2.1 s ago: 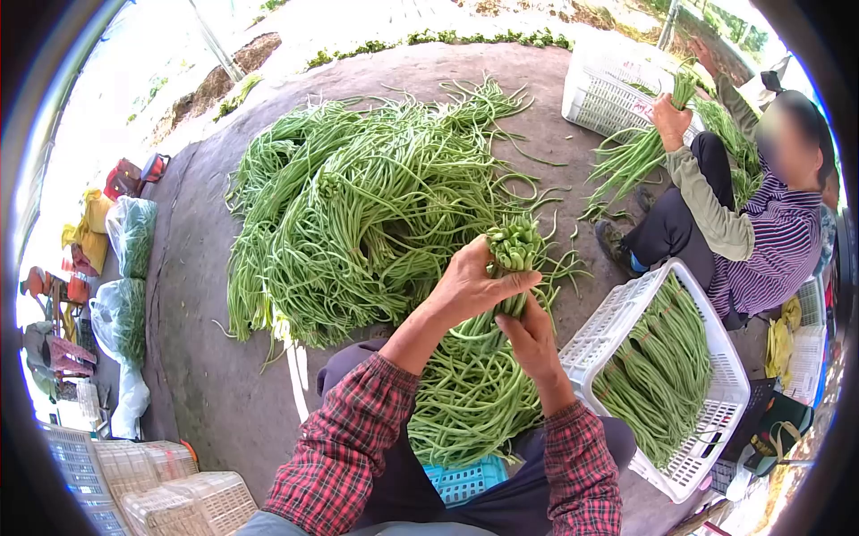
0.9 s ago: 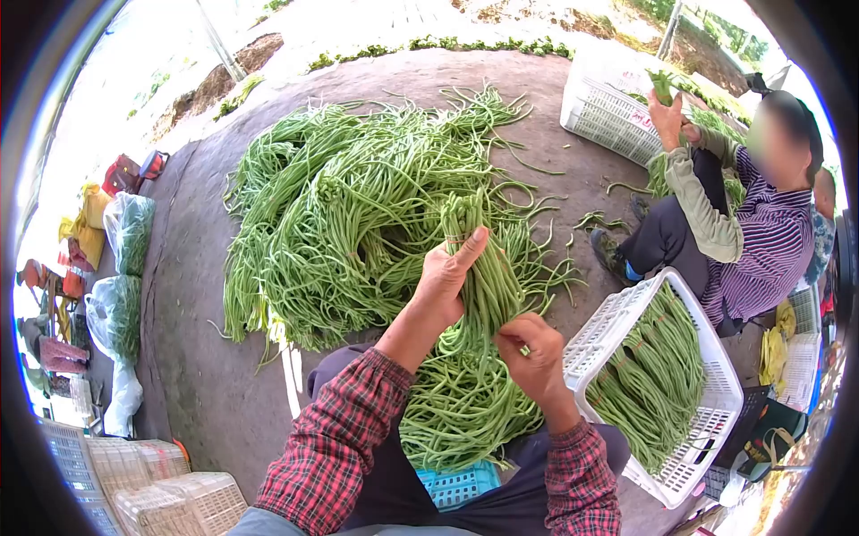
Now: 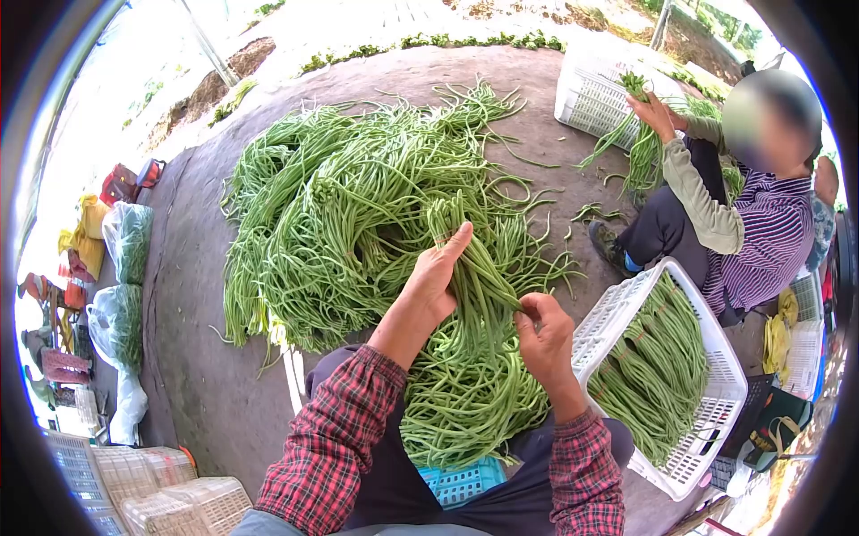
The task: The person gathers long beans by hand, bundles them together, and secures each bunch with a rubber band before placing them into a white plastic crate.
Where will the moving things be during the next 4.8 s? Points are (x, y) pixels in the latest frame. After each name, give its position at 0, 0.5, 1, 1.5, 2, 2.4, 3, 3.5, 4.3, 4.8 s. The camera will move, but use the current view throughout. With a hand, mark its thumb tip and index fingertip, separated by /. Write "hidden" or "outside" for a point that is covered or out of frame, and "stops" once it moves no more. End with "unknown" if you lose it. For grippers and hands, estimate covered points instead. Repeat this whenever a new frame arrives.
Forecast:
bundle of long green beans: (475, 279) (478, 273) (484, 272) (471, 267) (434, 239) (423, 270) (423, 322) (450, 287) (495, 304) (492, 310)
left hand: (463, 223)/(475, 241) (458, 224)/(473, 236) (461, 225)/(480, 237) (438, 213)/(464, 222) (369, 186)/(407, 188) (339, 217)/(382, 209) (340, 248)/(381, 236) (407, 235)/(423, 234) (478, 255)/(497, 267) (473, 263)/(488, 274)
right hand: (517, 315)/(521, 302) (494, 326)/(495, 310) (479, 336)/(478, 328) (485, 334)/(475, 337) (494, 332)/(483, 332) (503, 364)/(495, 356) (473, 442)/(469, 433) (451, 419)/(453, 397) (510, 374)/(516, 360) (508, 370)/(519, 361)

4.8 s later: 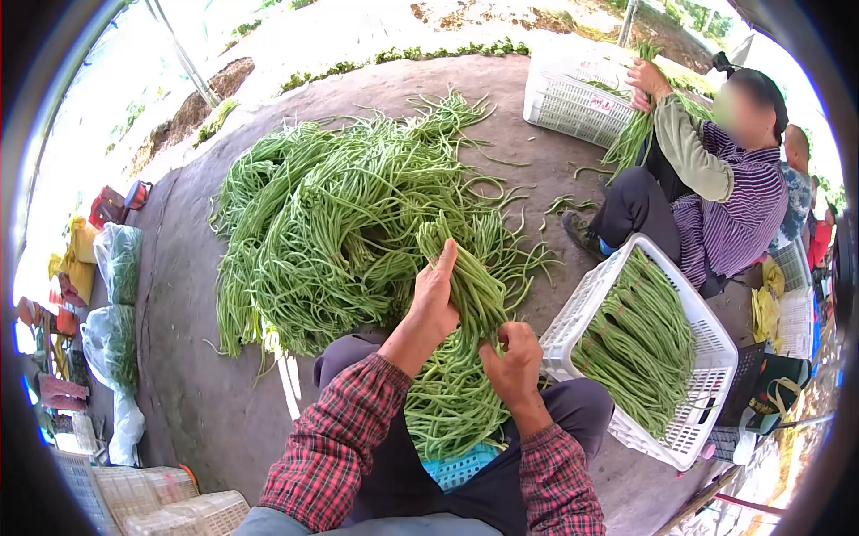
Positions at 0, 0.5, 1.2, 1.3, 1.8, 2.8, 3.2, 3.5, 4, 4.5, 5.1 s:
bundle of long green beans: (470, 284) (471, 286) (471, 288) (469, 287) (485, 304) (503, 307) (504, 311) (505, 310) (506, 307) (513, 305) (516, 305)
left hand: (448, 242)/(463, 252) (469, 252)/(471, 257) (481, 266)/(473, 261) (485, 266)/(476, 261) (502, 303)/(494, 275) (479, 310)/(490, 285) (486, 314)/(488, 303) (487, 317)/(486, 304) (478, 315)/(480, 305) (479, 323)/(485, 304) (465, 317)/(480, 276)
right hand: (490, 341)/(499, 331) (476, 337)/(474, 331) (474, 338)/(472, 340) (479, 338)/(481, 336) (475, 329)/(487, 288) (535, 298)/(511, 292) (535, 296)/(509, 294) (534, 297)/(509, 296) (542, 295)/(517, 292) (551, 296)/(525, 290) (555, 298)/(533, 289)

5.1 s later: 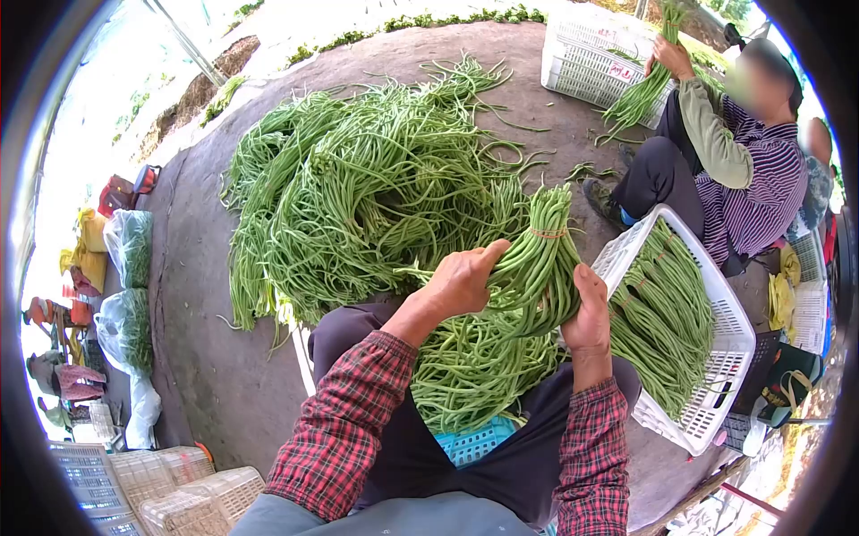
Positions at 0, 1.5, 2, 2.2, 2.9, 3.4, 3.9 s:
bundle of long green beans: (540, 272) (583, 267) (536, 262) (529, 260) (520, 261) (522, 259) (508, 261)
left hand: (485, 284)/(501, 241) (467, 304)/(486, 260) (541, 284)/(540, 239) (520, 281)/(530, 245) (512, 275)/(524, 240) (527, 272)/(523, 244) (519, 252)/(519, 221)
right hand: (581, 266)/(558, 256) (634, 271)/(609, 250) (563, 271)/(556, 265) (558, 270)/(556, 265) (550, 279)/(553, 258) (552, 274)/(555, 257) (532, 285)/(543, 261)

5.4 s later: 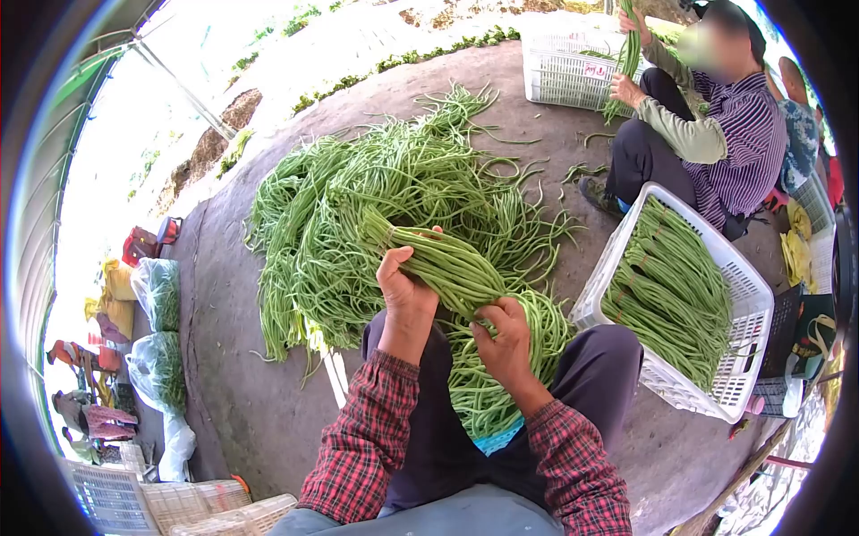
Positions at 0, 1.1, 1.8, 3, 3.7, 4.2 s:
bundle of long green beans: (447, 268) (458, 273) (433, 262) (452, 295) (473, 294) (554, 298)
left hand: (406, 249)/(417, 231) (428, 243)/(424, 241) (389, 237)/(398, 229) (473, 277)/(480, 248) (511, 305)/(503, 242) (483, 262)/(479, 235)
right hand: (479, 324)/(484, 311) (458, 321)/(466, 336) (482, 347)/(496, 320) (462, 331)/(499, 260) (471, 326)/(491, 280) (562, 307)/(579, 262)

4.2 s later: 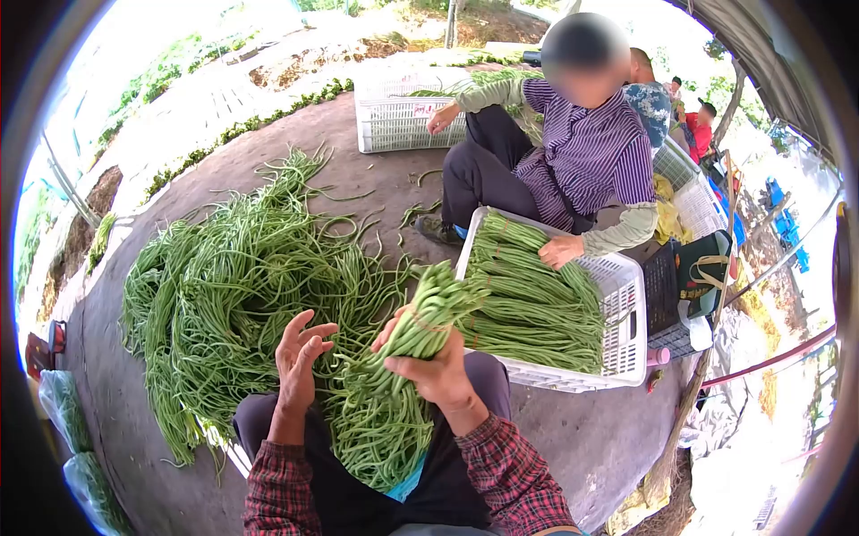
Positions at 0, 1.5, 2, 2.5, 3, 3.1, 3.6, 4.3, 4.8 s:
bundle of long green beans: (409, 342) (646, 260) (731, 232) (529, 328) (527, 345) (526, 344) (526, 344) hidden hidden
left hand: (316, 337)/(312, 310) (346, 354)/(332, 328) (356, 360)/(343, 330) (362, 366)/(351, 332) (369, 370)/(363, 335) (368, 371)/(362, 336) (373, 365)/(366, 336) (317, 297)/(305, 283) (184, 289)/(168, 291)
right hand: (391, 362)/(397, 317) (729, 224)/(729, 218) (758, 184)/(766, 172) (505, 331)/(514, 305) (475, 329)/(483, 313) (487, 321)/(497, 310) (548, 325)/(560, 322) (399, 270)/(398, 258) (186, 311)/(168, 273)

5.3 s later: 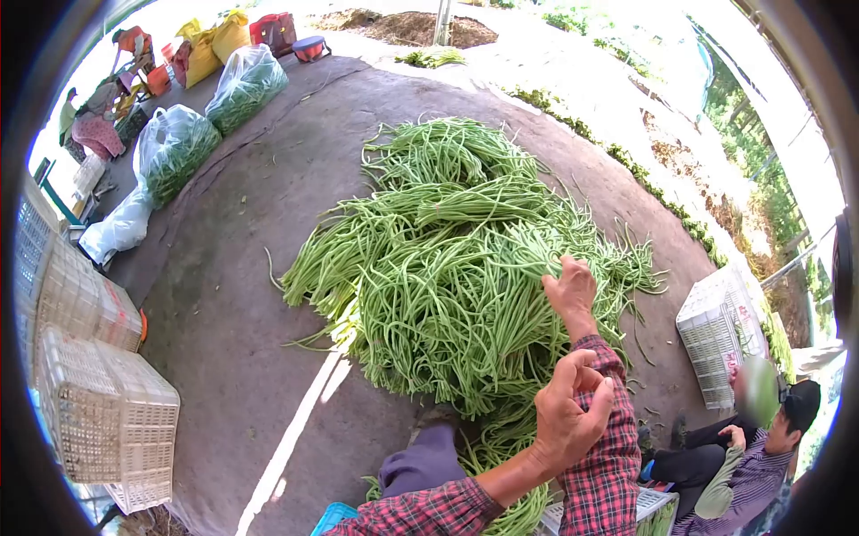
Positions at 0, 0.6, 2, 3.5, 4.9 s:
bundle of long green beans: (517, 275) (630, 407) (569, 468) (581, 448) (572, 458)
left hand: (605, 381)/(590, 353) (650, 476)/(688, 422) (634, 521)/(648, 499) (627, 504)/(648, 485) (640, 502)/(640, 488)
right hand: (550, 278)/(564, 263) (704, 474)/(716, 445) (627, 524)/(640, 504) (643, 515)/(655, 511) (610, 520)/(612, 519)

